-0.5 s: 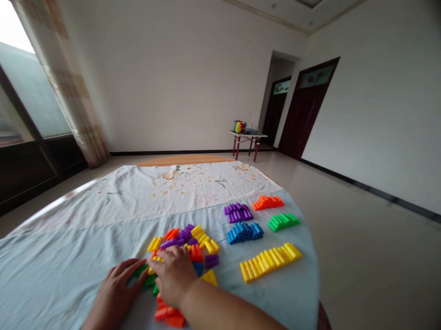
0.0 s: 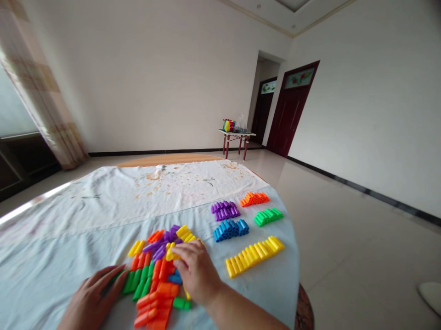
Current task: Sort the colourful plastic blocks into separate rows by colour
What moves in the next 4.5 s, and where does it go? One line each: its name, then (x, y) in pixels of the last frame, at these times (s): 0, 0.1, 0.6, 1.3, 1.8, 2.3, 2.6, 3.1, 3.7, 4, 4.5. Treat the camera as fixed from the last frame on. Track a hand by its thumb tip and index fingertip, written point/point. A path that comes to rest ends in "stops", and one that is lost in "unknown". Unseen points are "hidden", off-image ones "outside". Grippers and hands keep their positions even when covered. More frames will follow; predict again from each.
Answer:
yellow plastic block: (171, 251) (183, 254) (196, 269) (235, 259) (236, 260) (236, 262) hidden hidden hidden hidden hidden
orange plastic block: (167, 290) (167, 290) (167, 290) (167, 290) (167, 290) (167, 290) (167, 290) (173, 285) (179, 271) (183, 270) (186, 252)
right hand: (176, 262)/(168, 251) (189, 263)/(180, 252) (201, 278)/(190, 258) (243, 265)/(227, 249) (247, 266)/(229, 253) (240, 267)/(225, 254) (199, 289)/(186, 277) (184, 288)/(180, 281) (188, 271)/(185, 261) (200, 270)/(191, 259) (208, 292)/(194, 286)

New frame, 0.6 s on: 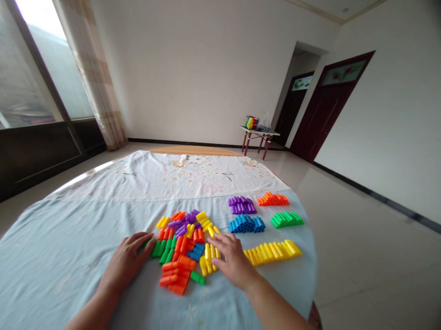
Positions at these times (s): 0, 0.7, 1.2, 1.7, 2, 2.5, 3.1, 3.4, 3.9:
yellow plastic block: (212, 251) (248, 251) (249, 252) (249, 253) hidden hidden hidden hidden hidden
orange plastic block: (187, 263) (187, 263) (187, 263) (187, 263) (187, 263) (192, 259) (198, 249) (201, 248) (203, 234)
left hand: (155, 243)/(155, 237) (154, 242)/(154, 236) (153, 243)/(153, 236) (154, 243)/(154, 237) (154, 243)/(154, 237) (153, 243)/(154, 237) (187, 258)/(193, 239) (195, 256)/(199, 239) (208, 243)/(203, 230)
right hand: (215, 260)/(207, 240) (255, 258)/(242, 240) (259, 261)/(243, 244) (253, 259)/(239, 244) (214, 269)/(203, 255) (200, 264)/(197, 257) (205, 251)/(202, 242) (216, 252)/(208, 240) (220, 274)/(209, 265)

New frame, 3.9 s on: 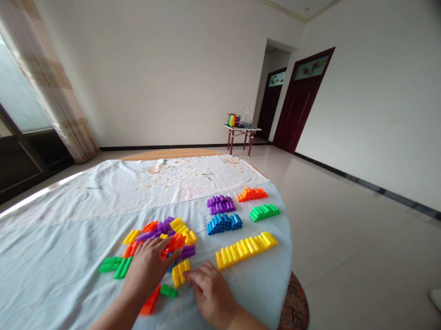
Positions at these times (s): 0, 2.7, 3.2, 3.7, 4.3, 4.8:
orange plastic block: (175, 244) (250, 189) (249, 188) (249, 188) hidden hidden
right hand: (193, 284)/(180, 277) (258, 191)/(247, 185) (257, 187)/(246, 181) (187, 276)/(168, 271) (193, 269)/(177, 261) (194, 268)/(178, 260)

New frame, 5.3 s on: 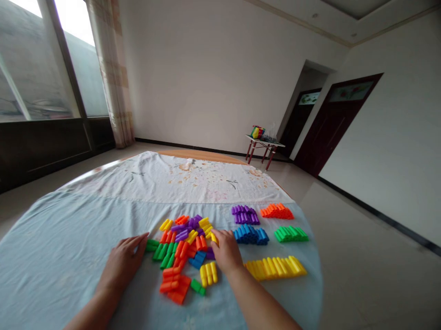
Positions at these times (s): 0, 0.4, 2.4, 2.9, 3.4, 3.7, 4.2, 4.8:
yellow plastic block: (214, 237) (212, 240) (286, 257) (286, 259) hidden hidden hidden hidden
right hand: (216, 241)/(211, 229) (218, 240)/(213, 229) (298, 263)/(277, 238) (300, 268)/(277, 243) (275, 267)/(253, 242) (271, 269)/(249, 247) (270, 273)/(249, 249) (202, 252)/(189, 243)

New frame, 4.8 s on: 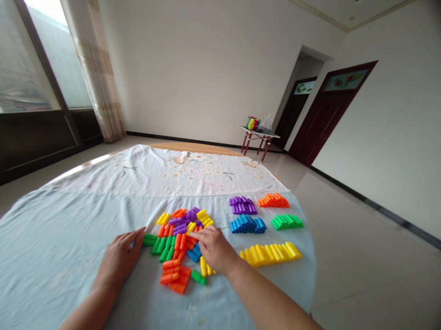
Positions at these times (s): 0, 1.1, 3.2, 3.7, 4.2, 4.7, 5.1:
yellow plastic block: (191, 227) (190, 230) (283, 246) hidden hidden hidden hidden
purple plastic block: (180, 229) (180, 229) (180, 229) (180, 229) (180, 229) (188, 226) (200, 246)
right hand: (200, 244)/(187, 236) (197, 233)/(187, 224) (298, 255)/(274, 235) (245, 237)/(230, 227) (203, 225)/(194, 220) (192, 229)/(187, 220) (210, 243)/(195, 241)

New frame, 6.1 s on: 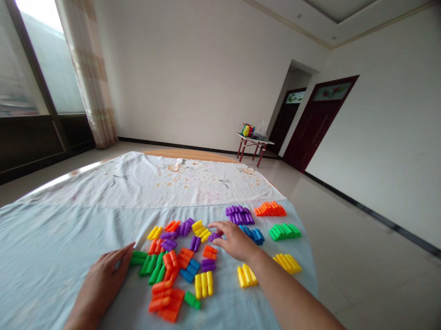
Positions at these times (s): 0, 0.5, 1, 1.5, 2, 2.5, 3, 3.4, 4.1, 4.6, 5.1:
purple plastic block: (215, 237) (200, 252) (197, 249) (199, 256) (197, 256) (200, 257) (211, 235) (230, 215) (231, 215) (231, 214) (235, 208)
right hand: (213, 243)/(206, 230) (205, 254)/(198, 238) (194, 261)/(191, 241) (195, 259)/(193, 256) (192, 266)/(189, 252) (197, 262)/(191, 257) (210, 244)/(197, 225) (231, 224)/(222, 208) (236, 223)/(225, 213) (235, 222)/(224, 211) (212, 274)/(201, 266)

